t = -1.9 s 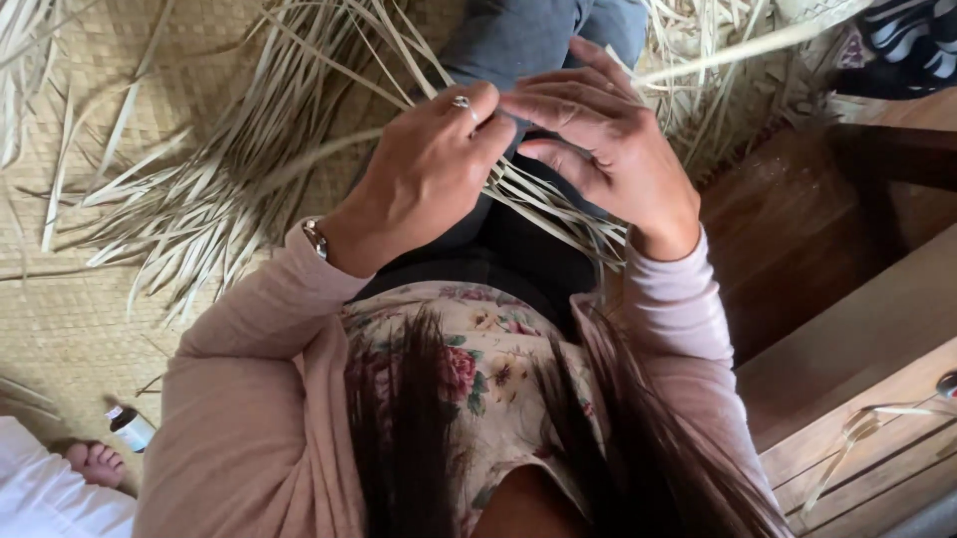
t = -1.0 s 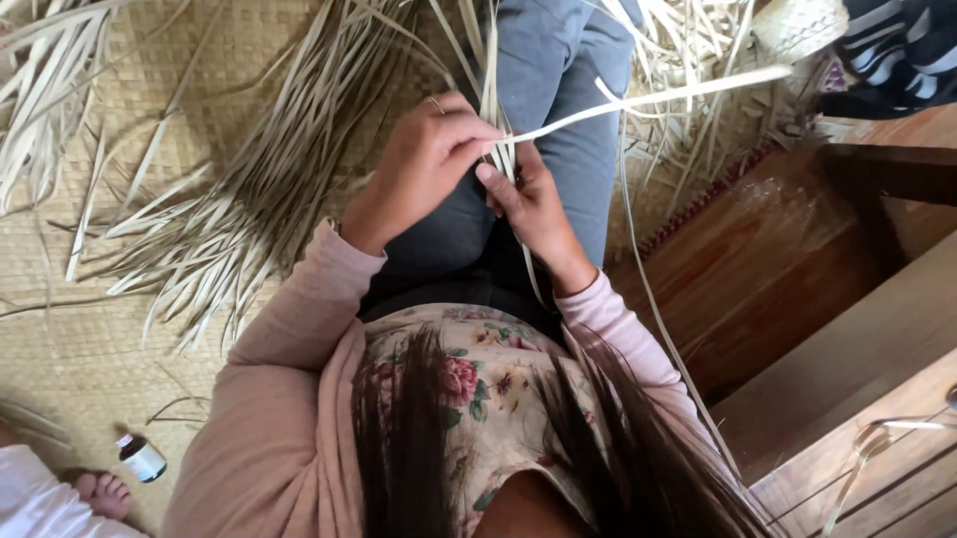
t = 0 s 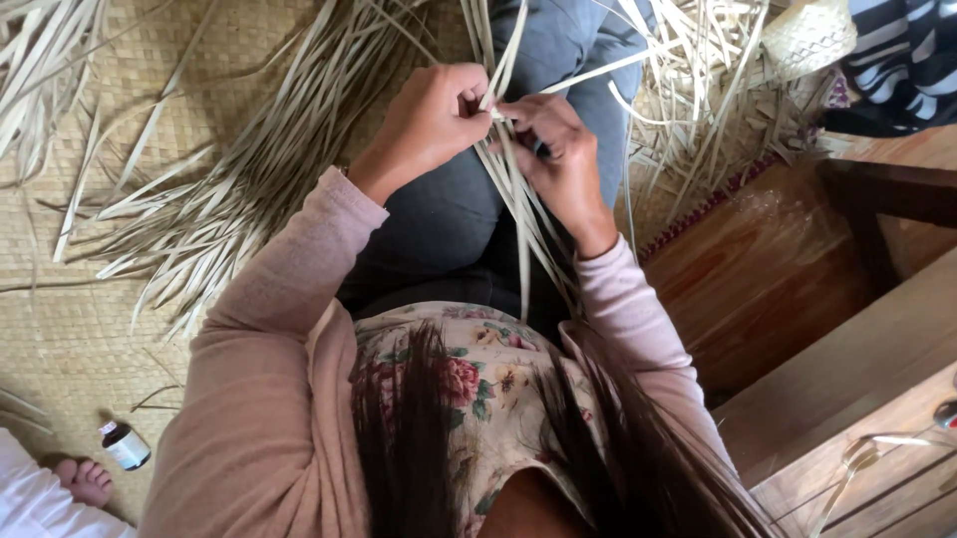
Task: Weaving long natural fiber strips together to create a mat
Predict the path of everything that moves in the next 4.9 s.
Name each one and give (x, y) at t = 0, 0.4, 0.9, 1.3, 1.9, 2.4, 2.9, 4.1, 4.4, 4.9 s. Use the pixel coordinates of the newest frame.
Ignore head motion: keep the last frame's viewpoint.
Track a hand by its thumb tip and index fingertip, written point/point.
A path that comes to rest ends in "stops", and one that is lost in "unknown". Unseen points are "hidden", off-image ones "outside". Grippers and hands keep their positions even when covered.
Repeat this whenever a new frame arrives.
bundle of interwoven pale fiber strips: (498, 123) (495, 118) (495, 119) (499, 120) (512, 116) (506, 117) (506, 125) (517, 122) (502, 120) (488, 134)
left hand: (485, 120)/(483, 121) (476, 116)/(478, 119) (488, 127)/(476, 123) (495, 124)/(483, 117) (503, 128)/(496, 125) (489, 122)/(493, 114) (497, 115)/(492, 116) (509, 120)/(494, 130) (505, 112)/(479, 121) (503, 98)/(494, 111)
right hand: (497, 142)/(501, 110) (491, 139)/(490, 121) (507, 137)/(497, 119) (511, 104)/(506, 86) (499, 97)/(504, 96) (513, 153)/(503, 153) (510, 156)/(520, 143) (515, 131)/(517, 124) (495, 147)/(493, 150) (476, 170)/(498, 134)

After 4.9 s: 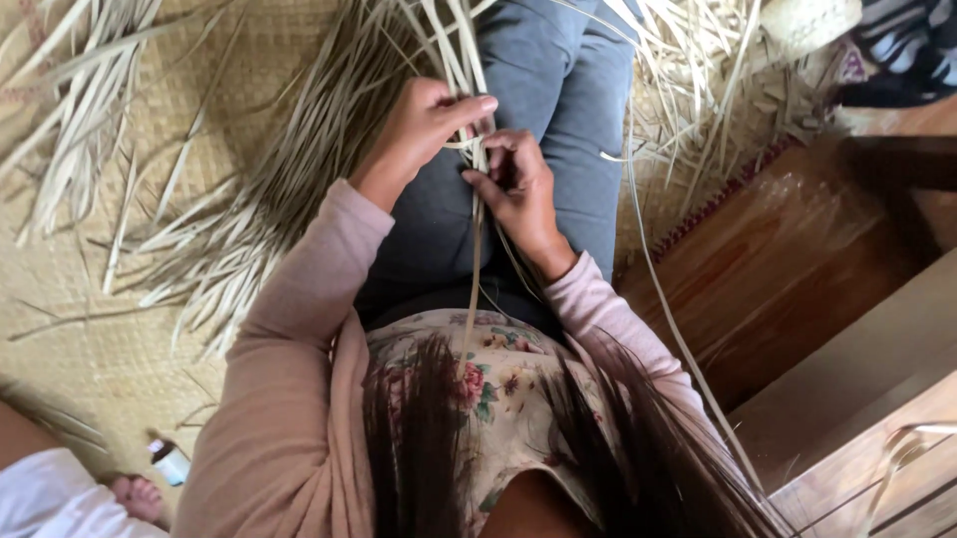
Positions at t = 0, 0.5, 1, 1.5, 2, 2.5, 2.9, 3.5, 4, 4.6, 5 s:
bundle of interwoven pale fiber strips: (474, 143) (474, 156) (470, 151) (468, 150) (471, 149) (471, 151) (474, 147) (481, 139) (478, 144) (524, 154) (500, 147)
left hand: (489, 109)/(482, 121) (466, 155)/(459, 151) (464, 152)/(457, 155) (461, 145)/(461, 150) (462, 152)/(468, 151) (461, 151)/(466, 141) (464, 150)/(463, 143) (474, 139)/(465, 129) (488, 123)/(469, 132) (480, 140)/(444, 140) (542, 174)/(540, 131)
right hand: (469, 178)/(485, 143) (466, 177)/(473, 135) (483, 163)/(472, 140) (466, 151)/(466, 130) (471, 150)/(468, 146) (470, 154)/(466, 154) (462, 149)/(498, 132) (450, 185)/(497, 125) (625, 198)/(568, 149) (696, 315)/(697, 293) (714, 28)/(705, 18)

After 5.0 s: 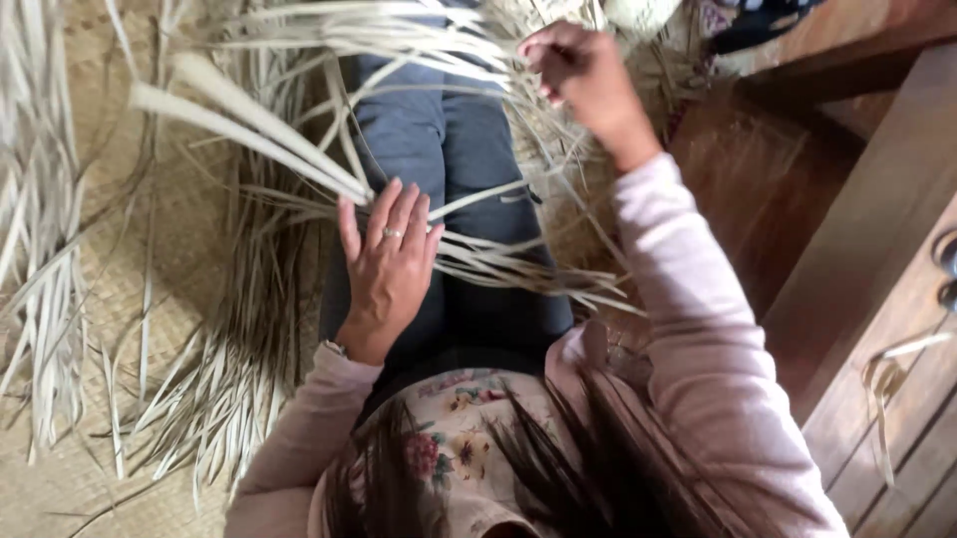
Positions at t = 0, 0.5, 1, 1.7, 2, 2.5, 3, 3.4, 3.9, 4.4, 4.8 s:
bundle of interwoven pale fiber strips: (396, 221) (402, 223) (409, 229) (359, 222) (359, 222) (394, 227) (400, 219) stops
single pale fiber strip: hidden (468, 31) (560, 216) (359, 163) (336, 145) (373, 158) (380, 172) (377, 175) hidden hidden hidden
left hand: (442, 229)/(422, 197) (444, 238)/(441, 208) (463, 219)/(441, 176) (274, 45)/(333, 58) (177, 49)/(254, 46) (389, 227)/(365, 225) (401, 224)/(396, 227) (399, 225)/(392, 231) (400, 228)/(392, 232) (404, 221)/(401, 218) (409, 218)/(409, 212)
right hand: (532, 61)/(519, 57) (491, 32)/(494, 27) outside (427, 249)/(426, 246) (437, 200)/(424, 194) (406, 212)/(393, 213) (405, 214)/(396, 213) (421, 221)/(389, 206) (404, 223)/(392, 210) (411, 224)/(408, 230) (416, 237)/(414, 230)

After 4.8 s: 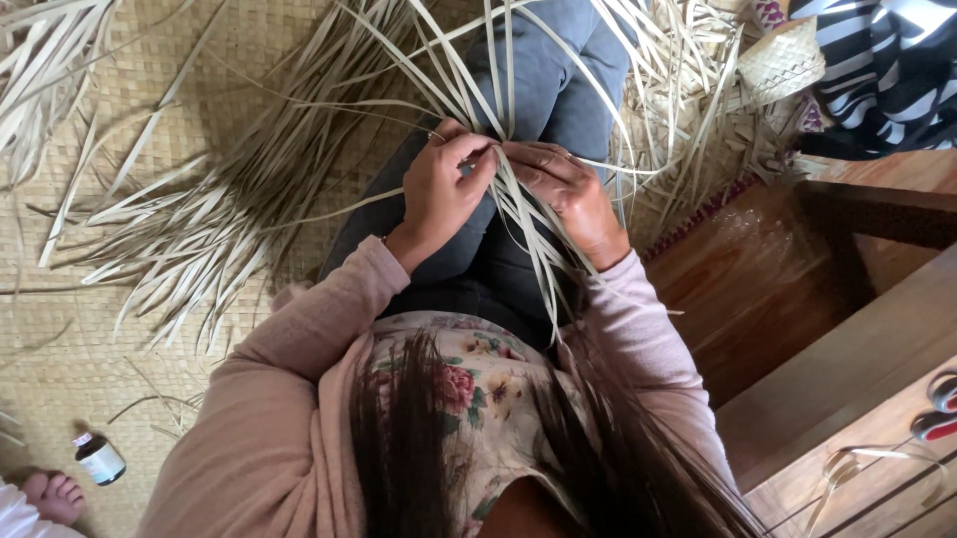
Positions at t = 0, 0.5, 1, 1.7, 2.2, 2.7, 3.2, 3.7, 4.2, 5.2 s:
bundle of interwoven pale fiber strips: (498, 149) (507, 151) (506, 152) (499, 154) (506, 160) (499, 166) (486, 170) stops
left hand: (494, 154)/(495, 148) (498, 160)/(499, 153) (507, 158)/(502, 151) (494, 145)/(497, 146) (504, 159)/(499, 157) (495, 161)/(498, 160) (503, 136)/(493, 144) (470, 169)/(466, 166) (472, 167)/(467, 161) (474, 173)/(477, 177)
right hand: (509, 178)/(505, 170) (516, 137)/(510, 142) (510, 96)/(506, 90) (508, 180)/(513, 174) (533, 162)/(528, 160) (507, 176)/(504, 170) (475, 186)/(501, 166) (488, 176)/(499, 168) (488, 179)/(487, 159) (483, 177)/(485, 176)

